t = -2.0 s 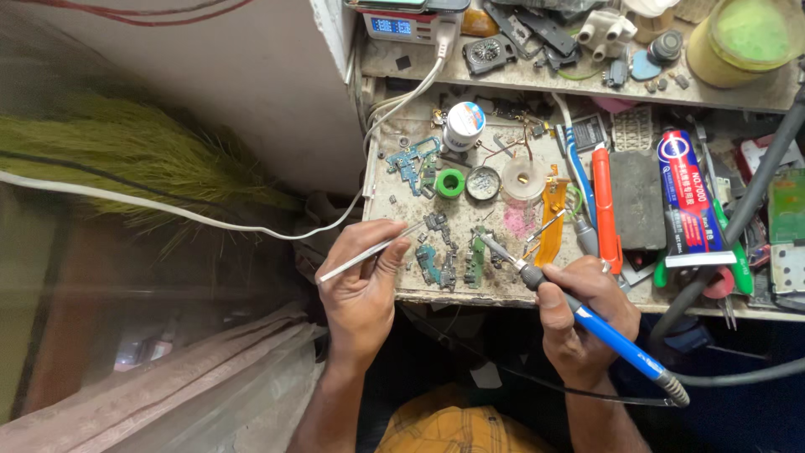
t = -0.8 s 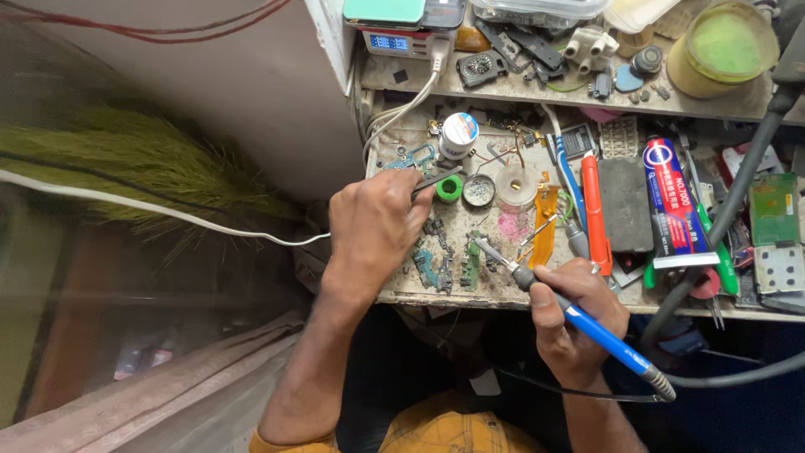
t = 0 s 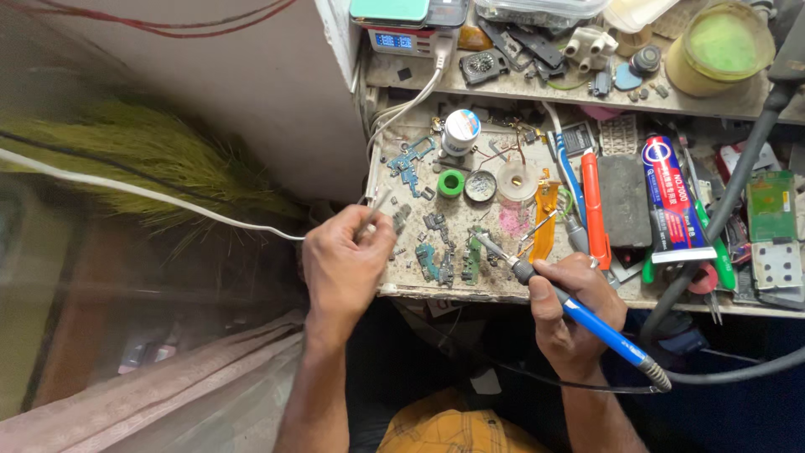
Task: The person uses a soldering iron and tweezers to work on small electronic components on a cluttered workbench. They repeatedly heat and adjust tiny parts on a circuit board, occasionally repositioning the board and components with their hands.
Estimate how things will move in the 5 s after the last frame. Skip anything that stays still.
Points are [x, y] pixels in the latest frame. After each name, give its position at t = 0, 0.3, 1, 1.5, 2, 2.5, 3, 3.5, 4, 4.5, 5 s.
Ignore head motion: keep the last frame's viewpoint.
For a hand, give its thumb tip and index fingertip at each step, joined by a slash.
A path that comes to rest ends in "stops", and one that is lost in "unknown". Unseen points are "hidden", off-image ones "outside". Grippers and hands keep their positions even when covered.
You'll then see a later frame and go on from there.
blue soldering iron: [574, 308] [575, 306] [572, 306] [570, 306] [578, 301] [585, 287] [581, 295] [581, 299] stops
metal tweezers: [367, 223] [371, 217] [378, 226] [379, 228] [381, 227] [389, 224] [381, 229] [379, 228] [381, 234] stops
left hand: [386, 219]/[385, 223] [388, 214]/[378, 214] [392, 227]/[381, 204] [393, 226]/[383, 208] [398, 227]/[387, 205] [393, 228]/[388, 219] [400, 226]/[389, 206] [386, 214]/[382, 202] [397, 223]/[387, 208] stops
right hand: [534, 277]/[542, 264] [535, 276]/[543, 263] [536, 275]/[543, 262] [535, 273]/[540, 262] [544, 272]/[548, 263] [552, 261]/[554, 255] [548, 264]/[550, 257] [547, 270]/[551, 257] stops

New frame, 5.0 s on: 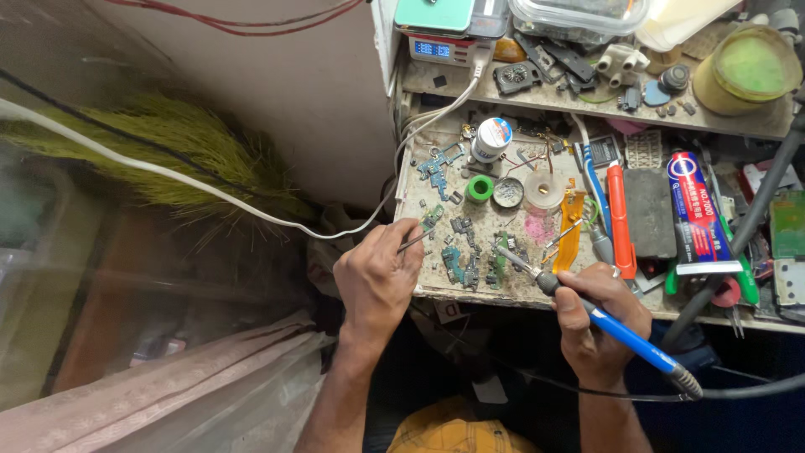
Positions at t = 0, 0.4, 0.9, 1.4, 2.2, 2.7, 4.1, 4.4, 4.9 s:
blue soldering iron: [595, 316] [602, 317] [592, 309] [580, 302] [598, 301] [585, 301] [586, 300] [593, 300] [595, 303]
metal tweezers: [405, 245] [402, 246] [403, 246] [402, 246] [452, 261] [452, 255] [495, 264] [514, 253] [486, 246]
narrow green circuit board: [497, 262] [497, 262] [497, 262] [497, 262] [497, 262] [497, 262] [481, 238] hidden hidden
left hand: [422, 235]/[413, 222] [405, 229]/[404, 214] [407, 230]/[405, 217] [406, 231]/[406, 218] [453, 271]/[453, 251] [459, 273]/[449, 246] [501, 274]/[492, 251] [527, 274]/[508, 238] [494, 265]/[483, 224]
right hand: [561, 289]/[566, 274] [568, 290]/[573, 273] [551, 285]/[571, 273] [545, 281]/[552, 271] [568, 275]/[579, 262] [553, 277]/[568, 266] [556, 277]/[568, 267] [563, 276]/[573, 265] [564, 278]/[577, 266]

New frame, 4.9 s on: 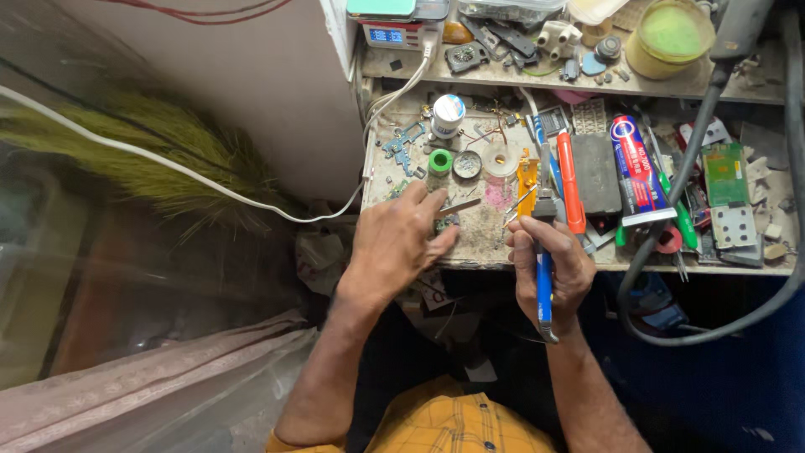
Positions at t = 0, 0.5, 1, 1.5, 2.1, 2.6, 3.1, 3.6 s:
blue soldering iron: [545, 250] [546, 252] [588, 257] [577, 263] [548, 257] [527, 247] [475, 232] [483, 230]
metal tweezers: [448, 211] [435, 213] [502, 239] [418, 224] [458, 225] [446, 227] [437, 234] [441, 231]
left hand: [456, 229]/[443, 191] [444, 224]/[429, 193] [494, 249]/[494, 229] [428, 225]/[433, 204] [440, 237]/[455, 211] [419, 254]/[424, 235] [380, 436]/[406, 412] outside
right hand: [518, 232]/[526, 218] [520, 232]/[528, 221] [563, 238]/[574, 226] [555, 245]/[564, 240] [525, 241]/[532, 225] [508, 240]/[517, 217] [462, 234]/[459, 216] [468, 227]/[468, 211]

